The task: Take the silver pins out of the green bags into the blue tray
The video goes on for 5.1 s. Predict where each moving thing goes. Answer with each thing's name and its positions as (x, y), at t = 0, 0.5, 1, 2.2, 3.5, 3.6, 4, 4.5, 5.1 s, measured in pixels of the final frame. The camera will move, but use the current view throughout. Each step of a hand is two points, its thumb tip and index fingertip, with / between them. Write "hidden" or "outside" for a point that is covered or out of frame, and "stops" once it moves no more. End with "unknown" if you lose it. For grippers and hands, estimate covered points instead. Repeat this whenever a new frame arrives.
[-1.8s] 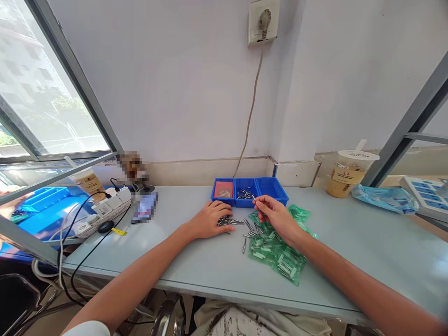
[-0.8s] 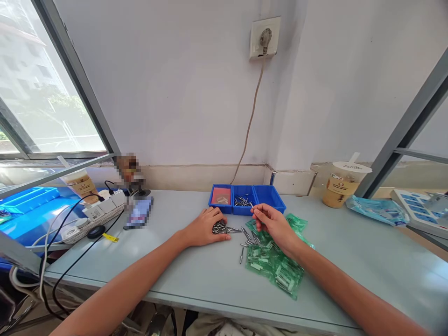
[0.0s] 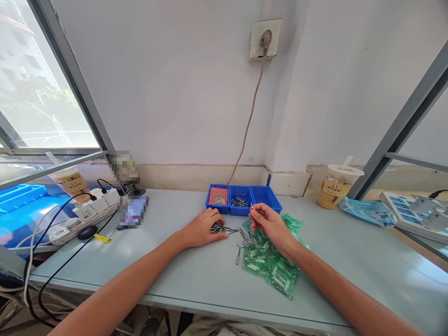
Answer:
left hand: (229, 236)/(224, 227) (228, 232)/(225, 228) (227, 226)/(226, 226) (223, 217)/(221, 222) (222, 217)/(220, 220) (223, 217)/(220, 220) (221, 213)/(215, 218) (219, 210)/(219, 216) (217, 209)/(217, 216)
right hand: (251, 209)/(252, 214) (249, 211)/(251, 215) (250, 210)/(250, 214) (250, 211)/(250, 214) (246, 216)/(251, 217) stops

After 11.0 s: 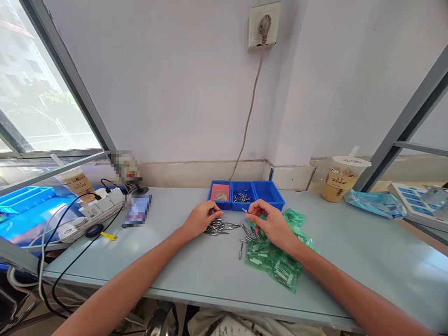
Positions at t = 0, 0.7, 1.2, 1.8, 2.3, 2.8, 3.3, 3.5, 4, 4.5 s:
silver pin: (245, 211) (249, 203) (250, 204) (249, 204) (248, 208) (247, 211) (248, 205) (251, 202) stops
right hand: (245, 213)/(250, 214) (251, 208)/(249, 211) (249, 210)/(253, 212) (250, 211)/(251, 212) (249, 212)/(247, 214) (246, 214)/(252, 214) (250, 209)/(248, 213) (253, 205)/(250, 210) (254, 204)/(256, 207) (251, 204)/(256, 214)

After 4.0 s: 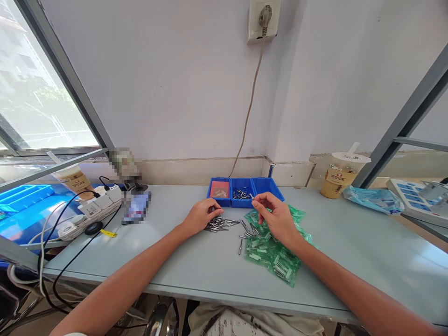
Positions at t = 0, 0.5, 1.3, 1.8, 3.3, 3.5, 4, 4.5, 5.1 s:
silver pin: (252, 197) (250, 198) (229, 222) hidden hidden hidden hidden hidden hidden
right hand: (253, 200)/(255, 204) (250, 201)/(255, 210) (241, 225)/(230, 223) (241, 224)/(239, 226) (249, 206)/(252, 208) (251, 203)/(254, 206) (250, 204)/(249, 202) (247, 206)/(247, 208) (250, 203)/(250, 208)

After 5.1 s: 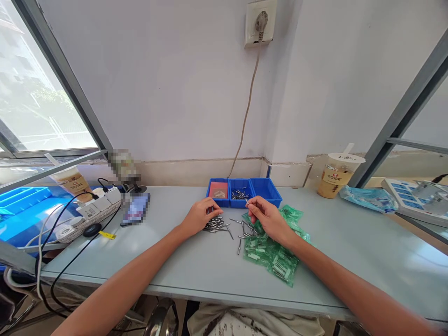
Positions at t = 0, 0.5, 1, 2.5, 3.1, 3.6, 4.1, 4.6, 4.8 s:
silver pin: (247, 202) (248, 203) (247, 205) (245, 210) (245, 209) (249, 196) (233, 220) hidden hidden
right hand: (248, 204)/(249, 209) (247, 205)/(253, 208) (247, 204)/(247, 211) (244, 211)/(249, 212) (247, 208)/(247, 211) (250, 197)/(252, 202) (239, 223)/(233, 220) (243, 218)/(237, 220) (244, 213)/(241, 216)

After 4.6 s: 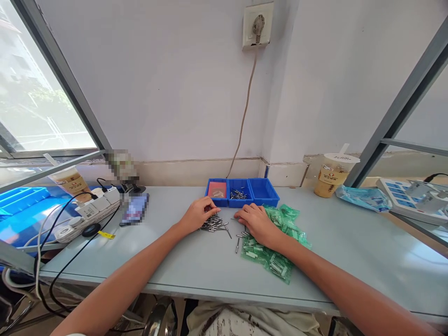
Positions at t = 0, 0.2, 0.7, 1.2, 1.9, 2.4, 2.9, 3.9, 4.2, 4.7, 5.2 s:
silver pin: hidden (238, 211) (241, 208) (244, 201) (247, 203) (244, 200) (245, 198) (245, 203) (246, 202) stops
right hand: (242, 216)/(236, 219) (243, 212)/(239, 214) (243, 207)/(243, 208) (247, 199)/(245, 206) (244, 204)/(250, 206) (245, 202)/(246, 206) (245, 202)/(246, 204) (244, 205)/(249, 207) (244, 204)/(247, 207) (246, 201)/(245, 207) (247, 201)/(246, 207)

